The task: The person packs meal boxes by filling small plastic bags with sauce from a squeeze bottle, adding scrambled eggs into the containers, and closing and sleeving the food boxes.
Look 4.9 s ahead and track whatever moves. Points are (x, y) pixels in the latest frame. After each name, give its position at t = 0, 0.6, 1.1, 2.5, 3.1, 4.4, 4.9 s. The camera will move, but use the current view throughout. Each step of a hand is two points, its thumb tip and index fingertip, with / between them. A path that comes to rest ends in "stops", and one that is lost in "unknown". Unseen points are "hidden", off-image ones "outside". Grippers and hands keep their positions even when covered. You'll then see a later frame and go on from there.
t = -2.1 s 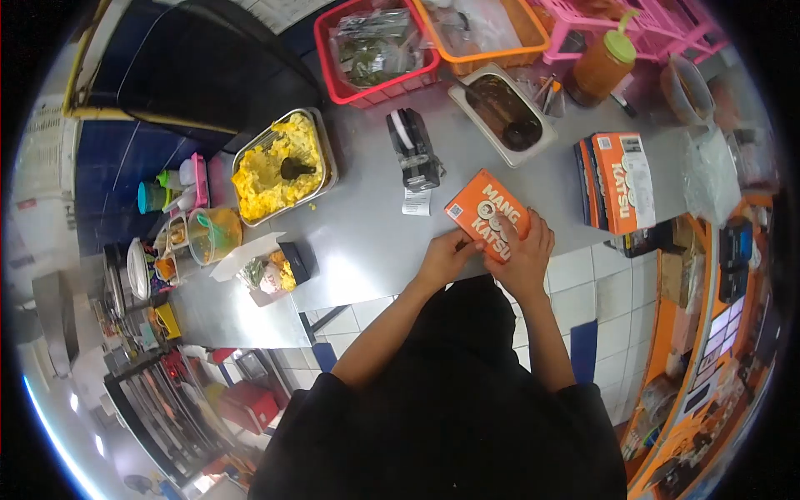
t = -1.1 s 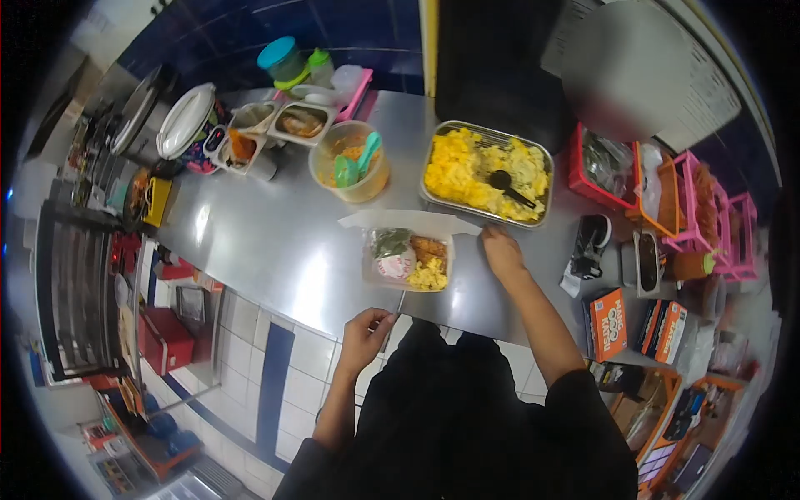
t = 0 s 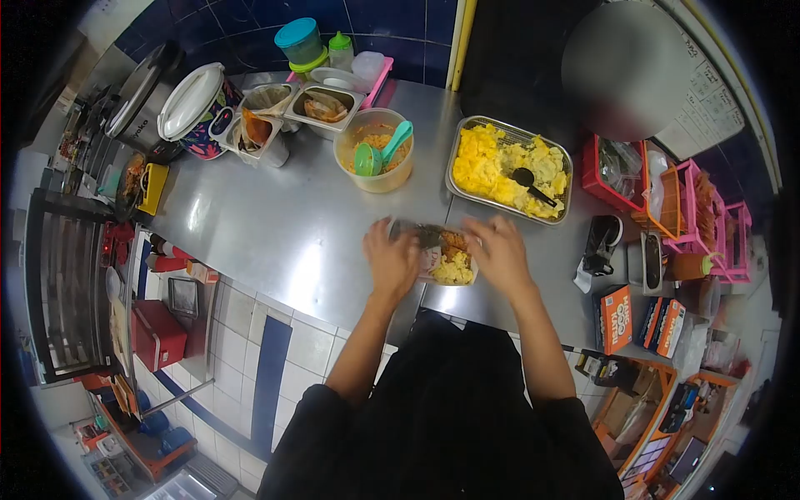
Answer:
orange Mang Katsu meal box: (440, 254) (435, 251) (437, 255) (501, 314) (524, 289) (512, 288) (510, 291)
left hand: (417, 245)/(408, 226) (382, 249)/(381, 236) (378, 251)/(393, 245) (480, 332)/(518, 287) (526, 264)/(524, 247) (486, 285)/(489, 266) (484, 288)/(487, 269)
right hand: (473, 247)/(471, 217) (481, 262)/(477, 238) (488, 258)/(476, 246) (517, 347)/(527, 301) (577, 287)/(572, 268) (562, 316)/(567, 290) (556, 319)/(557, 295)

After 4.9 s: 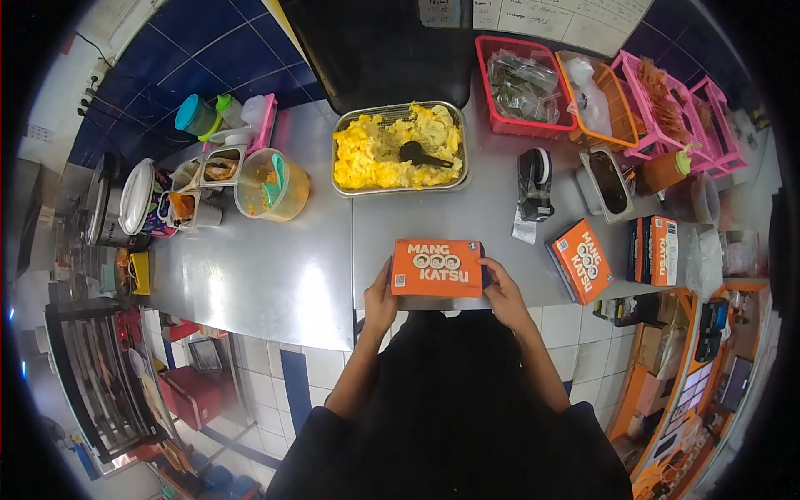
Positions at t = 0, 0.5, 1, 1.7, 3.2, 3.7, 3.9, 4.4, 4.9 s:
orange Mang Katsu meal box: (582, 260) (582, 260) (582, 260) (582, 260) (582, 260) (582, 260) (582, 260) (592, 273) hidden
orange Mang Katsu meal box: (438, 269) (437, 271) (438, 267) (452, 263) (461, 263) (587, 247) (602, 259) (571, 268) (594, 261)
white paper order receipt: (525, 230) (525, 230) (525, 230) (525, 230) (525, 230) (525, 230) (527, 236) (584, 226) (597, 254)
left hand: (390, 278)/(389, 258) (402, 271)/(395, 254) (411, 294)/(440, 251) (546, 195)/(542, 200) (427, 284)/(418, 288) (483, 245)/(477, 241) (519, 225)/(505, 220) (584, 237)/(573, 228) (591, 265)/(577, 256)
right hand: (487, 287)/(480, 260) (475, 265)/(480, 245) (461, 294)/(439, 259) (467, 277)/(463, 248) (468, 297)/(477, 256) (578, 281)/(596, 236) (614, 262)/(619, 233) (595, 276)/(585, 272) (608, 272)/(610, 250)

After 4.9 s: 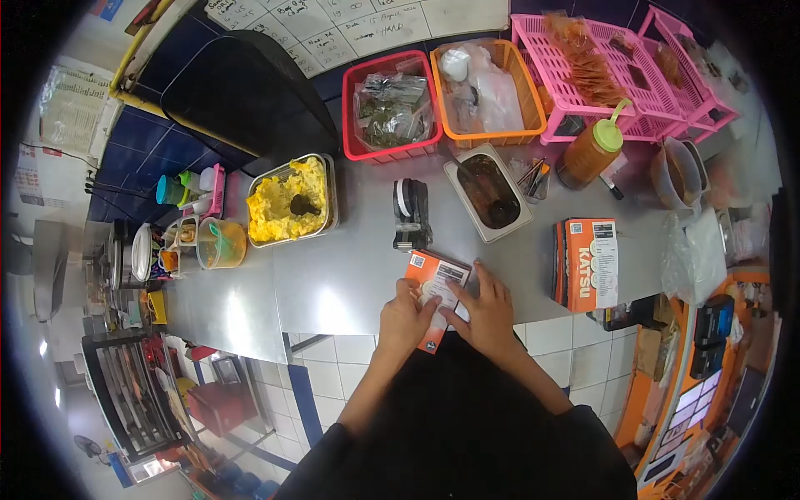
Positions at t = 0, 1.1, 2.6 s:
left hand: (435, 299)/(416, 290) (407, 263)/(406, 264) (395, 274)/(397, 263)
right hand: (450, 308)/(455, 282) (446, 315)/(463, 271) (449, 314)/(459, 264)

